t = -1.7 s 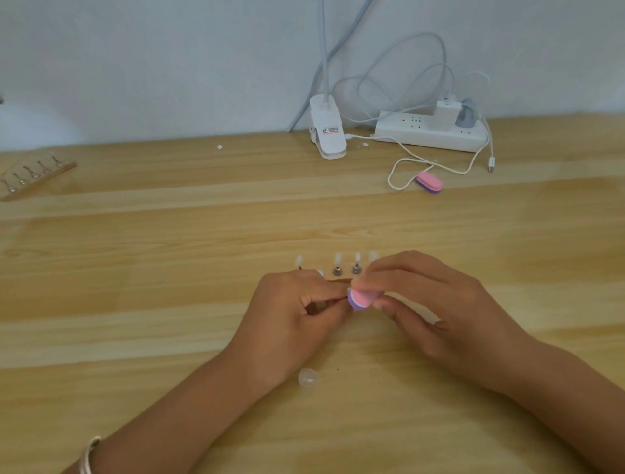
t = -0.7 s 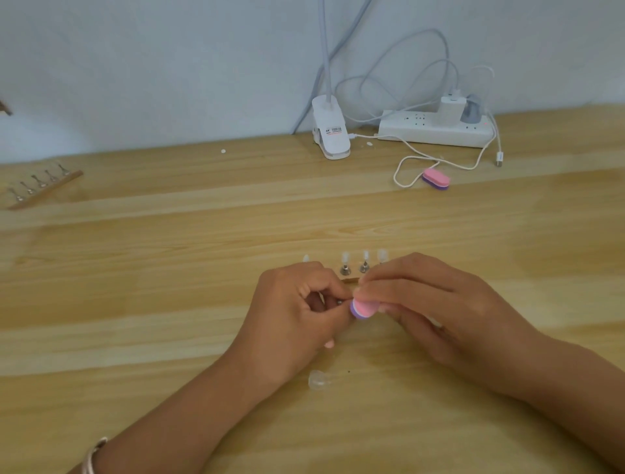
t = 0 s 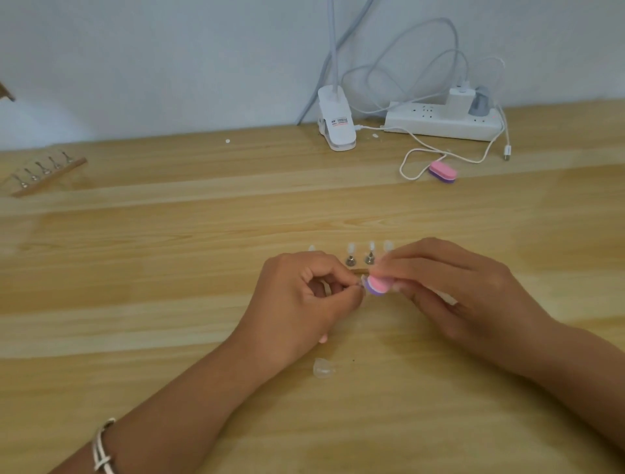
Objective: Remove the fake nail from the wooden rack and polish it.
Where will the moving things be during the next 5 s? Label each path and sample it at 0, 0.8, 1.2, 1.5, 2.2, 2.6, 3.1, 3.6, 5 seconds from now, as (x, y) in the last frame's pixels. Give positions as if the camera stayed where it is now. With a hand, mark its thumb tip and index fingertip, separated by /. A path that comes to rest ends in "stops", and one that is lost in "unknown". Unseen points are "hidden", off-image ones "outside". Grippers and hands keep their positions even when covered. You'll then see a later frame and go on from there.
translucent fake nail on metal holder: (362, 281) (364, 281) (361, 277) (363, 274) (363, 273) (366, 272) (367, 270) (364, 268) hidden
left hand: (363, 288)/(362, 296) (363, 288)/(361, 293) (367, 287)/(362, 292) (368, 285)/(361, 288) (371, 283)/(363, 286) (370, 279)/(363, 285) (369, 279)/(365, 286) (372, 276)/(365, 281) (374, 283)/(372, 282)
right hand: (399, 279)/(376, 266) (399, 278)/(376, 268) (396, 278)/(373, 271) (400, 279)/(375, 271) (398, 278)/(375, 272) (405, 271)/(380, 263) (405, 270)/(383, 266) (405, 264)/(380, 256) (400, 270)/(375, 266)

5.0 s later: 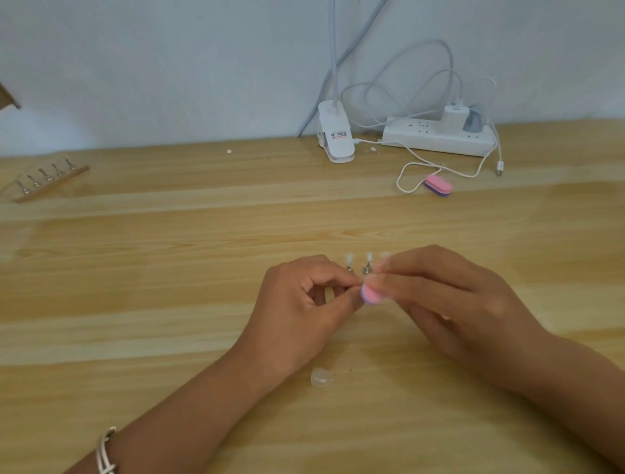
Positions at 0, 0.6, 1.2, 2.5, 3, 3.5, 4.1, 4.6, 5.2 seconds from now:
pink and purple nail buffer: (374, 292) (366, 300) (366, 302) (385, 279) (383, 272) (375, 285) (365, 302) (373, 297) (368, 298)
left hand: (371, 293)/(369, 292) (376, 295)/(375, 293) (376, 295)/(374, 292) (368, 289)/(371, 285) (377, 289)/(385, 292) (373, 279)/(380, 305) (365, 277)/(372, 302) (361, 277)/(364, 310) (367, 281)/(372, 307)
right hand: (397, 280)/(373, 277) (388, 287)/(364, 280) (388, 286)/(365, 284) (399, 275)/(384, 265) (400, 270)/(386, 264) (395, 277)/(379, 270) (386, 288)/(362, 287) (399, 284)/(373, 280) (393, 283)/(366, 278)

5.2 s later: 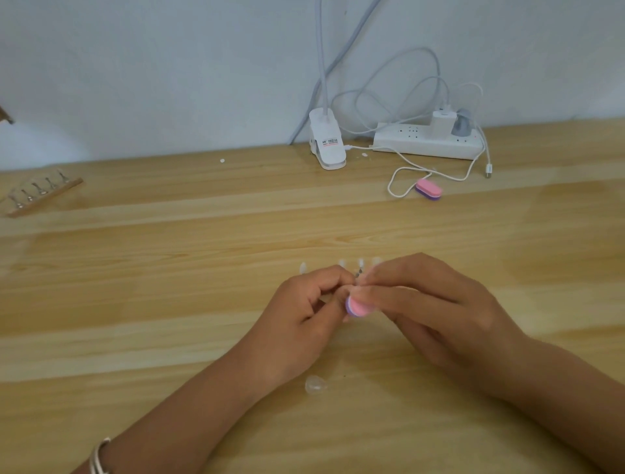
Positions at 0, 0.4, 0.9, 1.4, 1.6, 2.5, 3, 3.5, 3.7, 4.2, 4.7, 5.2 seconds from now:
pink and purple nail buffer: (359, 304) (372, 289) (354, 302) (362, 294) (373, 282) (376, 284) (368, 296) (367, 299) (377, 290) (382, 276) (362, 303) (395, 264)
left hand: (358, 287)/(364, 313) (359, 288)/(364, 309) (361, 290)/(364, 310) (364, 289)/(369, 309) (360, 289)/(368, 307) (354, 280)/(358, 310) (353, 280)/(357, 309) (357, 280)/(365, 304) stops
right hand: (384, 288)/(357, 284) (395, 278)/(369, 276) (377, 289)/(351, 287) (385, 282)/(360, 277) (397, 273)/(372, 266) (394, 277)/(374, 271) (387, 285)/(365, 284) (387, 288)/(366, 280) (394, 283)/(374, 274) (404, 271)/(383, 262) (386, 286)/(361, 286) (414, 260)/(396, 247)

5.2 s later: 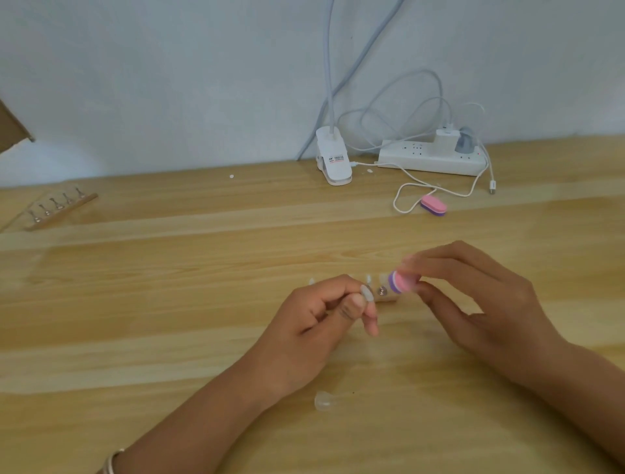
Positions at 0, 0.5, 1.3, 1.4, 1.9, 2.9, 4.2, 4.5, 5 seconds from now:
pink and purple nail buffer: (402, 281) (383, 308) (383, 299) (372, 316) (401, 281) (373, 323) (376, 315) (377, 313) (389, 295)
translucent fake nail on metal holder: (366, 293) (364, 308) (366, 311) (368, 310) (376, 308) hidden hidden hidden (371, 303)
left hand: (360, 293)/(373, 316) (363, 300)/(376, 329) (368, 306)/(377, 338) (370, 306)/(379, 340) (377, 307)/(384, 331) (372, 317)/(385, 329) (365, 304)/(377, 327) stops
right hand: (421, 277)/(403, 264) (402, 299)/(382, 292) (401, 293)/(380, 287) (397, 301)/(373, 298) (424, 276)/(401, 267) (397, 306)/(371, 307) (399, 309)/(377, 305) (401, 306)/(378, 304) (404, 293)/(389, 286)

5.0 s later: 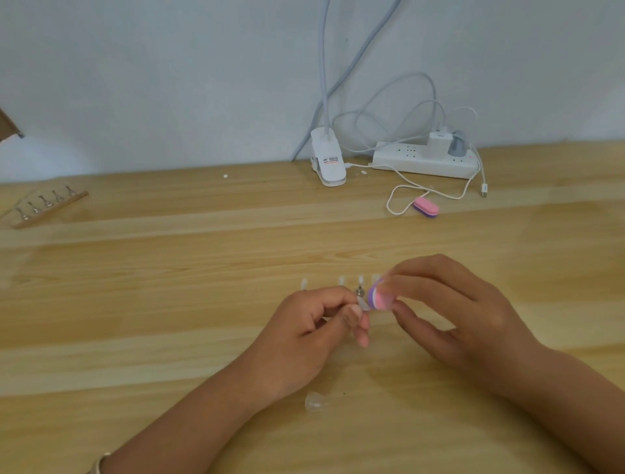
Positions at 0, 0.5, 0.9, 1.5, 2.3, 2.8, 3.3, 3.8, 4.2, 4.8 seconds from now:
pink and purple nail buffer: (381, 296) (366, 313) (378, 301) (371, 310) (381, 296) (366, 312) (370, 300) (358, 315) (380, 289) (378, 309)
left hand: (360, 303)/(368, 327) (359, 303)/(368, 329) (362, 304)/(369, 327) (371, 314)/(380, 321) (363, 304)/(372, 318) (359, 306)/(367, 328) (354, 302)/(366, 325) (352, 302)/(363, 333) (353, 301)/(364, 328) (366, 314)/(377, 324)
right hand: (396, 294)/(381, 287) (387, 305)/(366, 301) (395, 296)/(375, 286) (396, 295)/(368, 292) (405, 286)/(380, 282) (396, 300)/(367, 299) (401, 293)/(373, 289) (383, 298)/(362, 303) (402, 282)/(383, 280) (396, 302)/(373, 293)

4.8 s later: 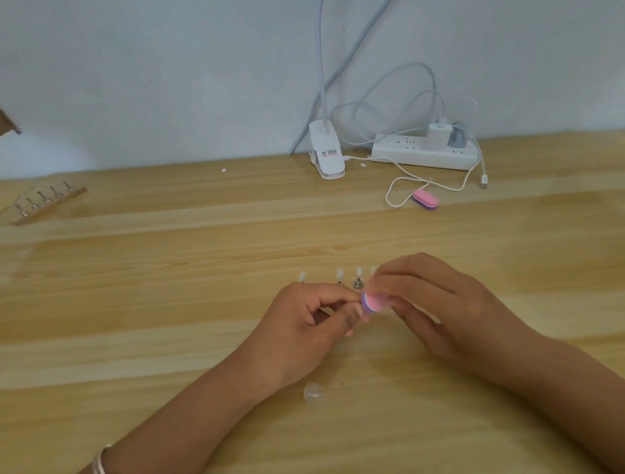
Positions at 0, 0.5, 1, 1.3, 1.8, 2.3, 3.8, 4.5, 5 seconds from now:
pink and purple nail buffer: (376, 301) (366, 319) (363, 321) (359, 323) (373, 303) (369, 304) (377, 301) (367, 320) (393, 274)
left hand: (364, 306)/(375, 316) (362, 309)/(370, 327) (358, 302)/(368, 326) (355, 302)/(364, 326) (356, 290)/(359, 326) (357, 296)/(359, 325) (362, 308)/(375, 318) (358, 299)/(370, 315) (351, 289)/(362, 317)
right hand: (394, 294)/(371, 285) (386, 305)/(364, 303) (382, 305)/(360, 305) (380, 306)/(357, 310) (393, 294)/(372, 293) (391, 291)/(372, 292) (398, 291)/(373, 284) (386, 305)/(363, 307) (409, 274)/(395, 266)

